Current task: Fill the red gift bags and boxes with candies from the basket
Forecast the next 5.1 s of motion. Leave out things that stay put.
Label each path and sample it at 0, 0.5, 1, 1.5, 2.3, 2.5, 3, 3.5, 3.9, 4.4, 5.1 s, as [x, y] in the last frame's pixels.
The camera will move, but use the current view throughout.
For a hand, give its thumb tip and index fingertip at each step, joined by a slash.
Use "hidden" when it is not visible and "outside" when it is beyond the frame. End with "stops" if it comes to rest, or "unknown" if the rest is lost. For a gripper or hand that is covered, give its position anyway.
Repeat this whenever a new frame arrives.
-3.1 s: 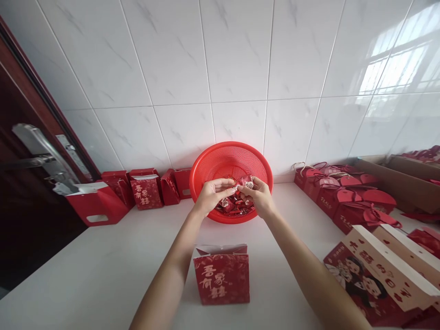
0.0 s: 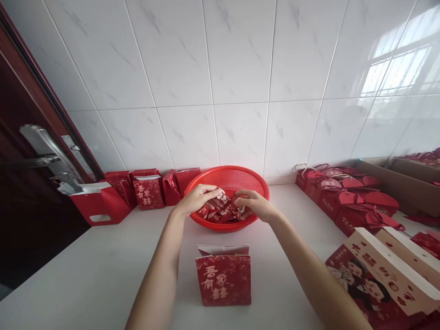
handful of wrapped candies: [240, 199] [241, 191] [242, 187] [246, 190] [245, 191] [243, 191] [240, 193] [243, 192] stops
left hand: [226, 192]/[227, 198] [234, 191]/[236, 186] [235, 191]/[236, 188] [220, 207]/[232, 200] [230, 197]/[230, 193] [230, 195]/[229, 187] [232, 195]/[230, 188] [230, 207]/[232, 209] [227, 221]/[240, 215] [225, 225]/[231, 217] [232, 212]/[234, 196]
right hand: [235, 204]/[235, 200] [241, 187]/[245, 187] [242, 189]/[244, 182] [243, 190]/[245, 187] [242, 192]/[245, 188] [242, 192]/[242, 189] [236, 192]/[239, 191] [241, 188]/[247, 190] stops

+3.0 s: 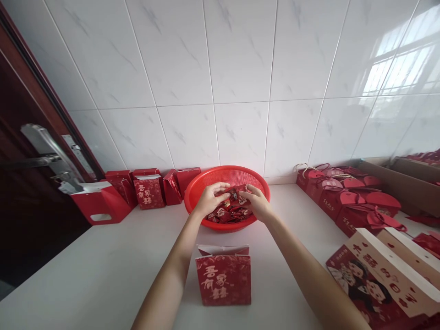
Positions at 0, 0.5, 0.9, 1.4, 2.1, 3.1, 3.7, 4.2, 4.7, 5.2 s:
handful of wrapped candies: [240, 192] [243, 192] [244, 193] [244, 194] [244, 194] [244, 193] [243, 192] [241, 194] [241, 194] [250, 190]
left hand: [232, 194]/[231, 188] [230, 207]/[232, 209] [227, 221]/[240, 215] [225, 225]/[232, 217] [233, 212]/[235, 196] [231, 198]/[228, 193] [230, 199]/[232, 199] [229, 190]/[229, 187] [230, 193]/[230, 182] [241, 218]/[247, 216]
right hand: [237, 192]/[240, 191] [242, 188]/[248, 190] [242, 188]/[247, 189] [242, 190]/[245, 189] [243, 188]/[246, 187] [241, 188]/[244, 187] [241, 187]/[243, 188] [240, 185]/[244, 188] [240, 185]/[243, 188] [252, 181]/[255, 185]

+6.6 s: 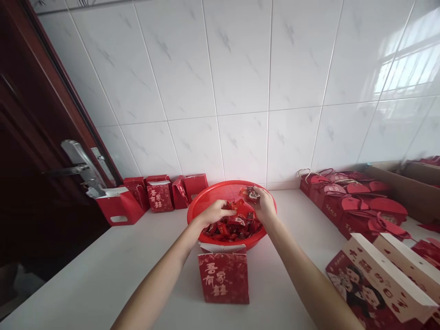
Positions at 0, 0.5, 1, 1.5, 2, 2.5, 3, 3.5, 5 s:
left hand: [240, 214]/[236, 211] [235, 205]/[235, 200] [227, 208]/[229, 198] [225, 209]/[230, 205] [231, 214]/[232, 219] [228, 210]/[222, 216] [234, 216]/[234, 220] [233, 216]/[232, 220] [218, 257]/[225, 257]

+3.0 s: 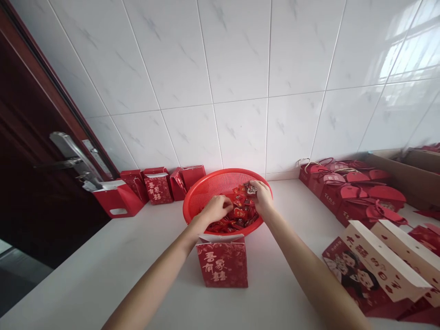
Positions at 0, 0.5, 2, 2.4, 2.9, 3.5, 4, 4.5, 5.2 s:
red gift bag with gold calligraphy: [223, 262] [223, 262] [228, 261] [236, 258] [231, 251] stops
handful of wrapped candies: [248, 190] [249, 191] [249, 186] [245, 209] [235, 218] [236, 220] [232, 216] [231, 220] hidden
left hand: [232, 206]/[232, 210] [232, 206]/[231, 210] [216, 246]/[223, 246] [229, 224]/[232, 225] [224, 248]/[232, 221] [222, 253]/[234, 220] [223, 254]/[235, 222] [224, 254]/[237, 222] [225, 247]/[235, 221]
right hand: [250, 181]/[251, 183] [250, 182]/[252, 184] [247, 173]/[247, 177] [237, 202]/[237, 203] [227, 212]/[231, 218] [225, 216]/[234, 222] [226, 221]/[230, 228] [225, 218]/[219, 228] [227, 220]/[218, 217]

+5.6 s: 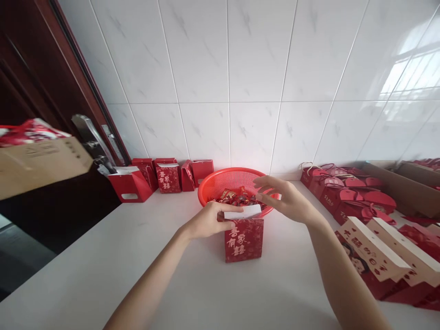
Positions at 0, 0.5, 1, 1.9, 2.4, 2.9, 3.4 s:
red gift bag with gold calligraphy: [243, 237] [237, 228] [247, 230] [262, 202] [307, 247] [339, 258] [332, 258]
left hand: [238, 227]/[245, 210] [223, 197]/[219, 173] [228, 196]/[230, 191] [236, 201]/[232, 182] [273, 256]/[277, 260] [274, 286]/[284, 297] [275, 284]/[281, 296]
right hand: [256, 194]/[252, 187] [246, 205]/[238, 193] [253, 200]/[248, 190] [281, 184]/[277, 189] [321, 230]/[319, 233] [368, 246]/[371, 250] [281, 271]/[281, 245]

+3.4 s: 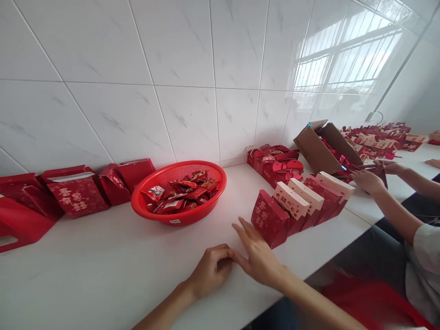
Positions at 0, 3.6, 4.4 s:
red gift box with window: [17, 225] [169, 224] [211, 247]
left hand: [232, 262]/[237, 269] [159, 241]/[158, 257] [201, 234]/[204, 245]
right hand: [235, 249]/[233, 226] [223, 244]/[216, 249] [222, 223]/[218, 232]

